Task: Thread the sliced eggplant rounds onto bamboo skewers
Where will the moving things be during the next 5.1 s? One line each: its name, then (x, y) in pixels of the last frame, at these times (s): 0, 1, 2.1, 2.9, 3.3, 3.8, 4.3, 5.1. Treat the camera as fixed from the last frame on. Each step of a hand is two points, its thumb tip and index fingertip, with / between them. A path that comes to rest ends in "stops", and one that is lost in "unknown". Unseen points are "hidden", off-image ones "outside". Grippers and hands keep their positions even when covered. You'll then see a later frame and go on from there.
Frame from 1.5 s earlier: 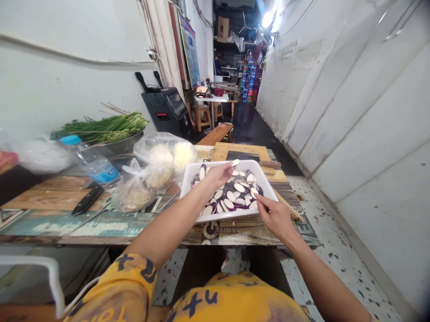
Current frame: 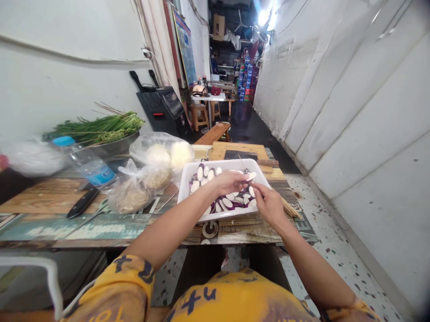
eggplant slice: (251, 176) (242, 175) (242, 168) (237, 166) (237, 165) (239, 165) stops
left hand: (247, 174)/(248, 175) (244, 181)/(244, 179) (242, 170)/(241, 169) (236, 166)/(237, 167) (237, 166)/(238, 168) (238, 168)/(240, 169) (242, 169)/(243, 172) (238, 165)/(239, 166)
right hand: (256, 191)/(250, 184) (261, 188)/(256, 189) (261, 200)/(256, 198) (266, 205)/(258, 199) (264, 206)/(257, 199) (264, 205)/(257, 200) (261, 202)/(253, 199) (257, 201)/(250, 196)

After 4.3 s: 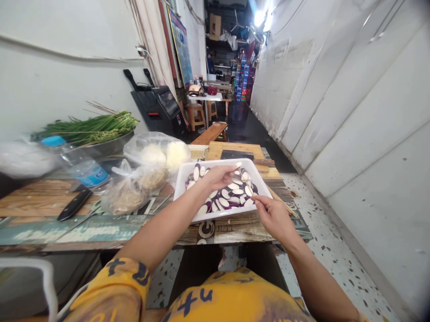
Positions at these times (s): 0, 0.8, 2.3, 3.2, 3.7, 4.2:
bamboo skewer: (248, 187) (246, 185) (245, 186) (256, 179) (251, 183) (247, 191)
eggplant slice: (238, 165) (237, 165) (237, 165) (254, 173) (250, 180) (250, 192)
left hand: (238, 168)/(239, 171) (234, 164)/(235, 165) (236, 166)/(238, 167) (232, 187)/(234, 187) (238, 173)/(235, 174) (231, 169)/(228, 166)
right hand: (256, 201)/(249, 198) (253, 200)/(246, 195) (253, 201)/(246, 198) (258, 182)/(253, 181) (257, 189)/(251, 189) (257, 201)/(250, 201)

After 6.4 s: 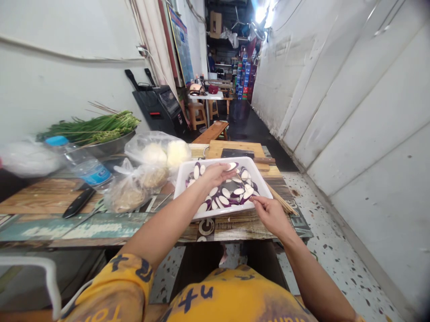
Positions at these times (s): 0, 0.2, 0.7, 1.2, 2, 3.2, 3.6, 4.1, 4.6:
eggplant slice: (248, 192) (248, 192) (247, 192) (245, 189) (245, 192) (244, 189) (243, 188) (244, 186) (244, 175)
eggplant slice: (231, 166) (232, 166) (233, 167) (233, 168) (230, 165) (232, 166) (232, 167) (233, 167) (240, 170)
left hand: (231, 167)/(229, 165) (232, 167)/(229, 165) (232, 168)/(230, 166) (233, 169)/(230, 167) (228, 165)/(227, 164) (232, 167)/(228, 165) (233, 167)/(229, 166) (234, 167)/(230, 167) (241, 169)/(236, 170)
right hand: (255, 201)/(248, 200) (255, 201)/(248, 202) (253, 200)/(245, 200) (251, 197)/(244, 197) (251, 201)/(244, 200) (248, 197)/(241, 196) (248, 196)/(241, 194) (248, 194)/(241, 195) (249, 185)/(242, 185)

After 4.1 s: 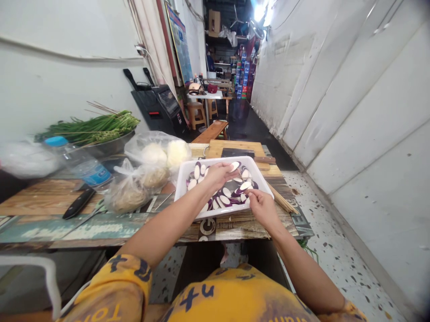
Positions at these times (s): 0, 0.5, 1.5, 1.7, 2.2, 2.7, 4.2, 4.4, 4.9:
bamboo skewer: (243, 182) (246, 178) (250, 175) (248, 176) (244, 179) (239, 182) stops
eggplant slice: (245, 185) (245, 175) (250, 174) (249, 176) (246, 178) (241, 183) stops
eggplant slice: (234, 166) (241, 169) (244, 168) (244, 170) (240, 175) (235, 180) stops
eggplant slice: hidden hidden (234, 168) (229, 161) (223, 160) (222, 161) (225, 156) stops
left hand: (235, 167)/(230, 166) (242, 169)/(237, 169) (237, 173)/(235, 171) (233, 167)/(230, 165) (227, 164)/(224, 162) (222, 161)/(219, 160) stops
right hand: (249, 193)/(243, 194) (250, 184)/(243, 184) (255, 182)/(248, 182) (254, 184)/(248, 184) (252, 186)/(245, 187) (249, 190)/(242, 192) stops

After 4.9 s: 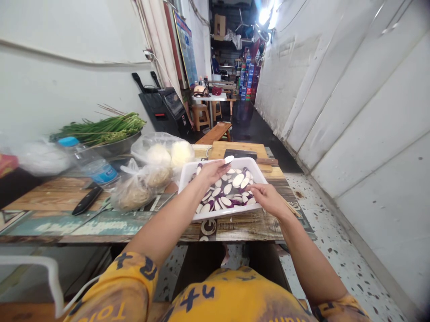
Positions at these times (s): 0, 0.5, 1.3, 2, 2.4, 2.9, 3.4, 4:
bamboo skewer: (241, 181) (243, 181) (252, 174) (246, 178) (242, 181) stops
eggplant slice: (245, 182) (245, 182) (253, 174) (248, 179) (245, 183) stops
eggplant slice: (238, 181) (239, 179) (248, 170) (241, 177) (238, 180) stops
eggplant slice: (229, 159) (233, 161) (249, 161) (240, 166) (236, 169) stops
left hand: (225, 161)/(224, 160) (229, 163)/(228, 162) (232, 184)/(228, 183) (233, 168)/(228, 168) (225, 162)/(222, 161) (226, 167)/(224, 157) (225, 161)/(224, 160) (225, 160)/(222, 160)
right hand: (252, 189)/(245, 192) (252, 188)/(245, 191) (258, 182)/(251, 184) (253, 186)/(247, 189) (253, 189)/(246, 193) stops

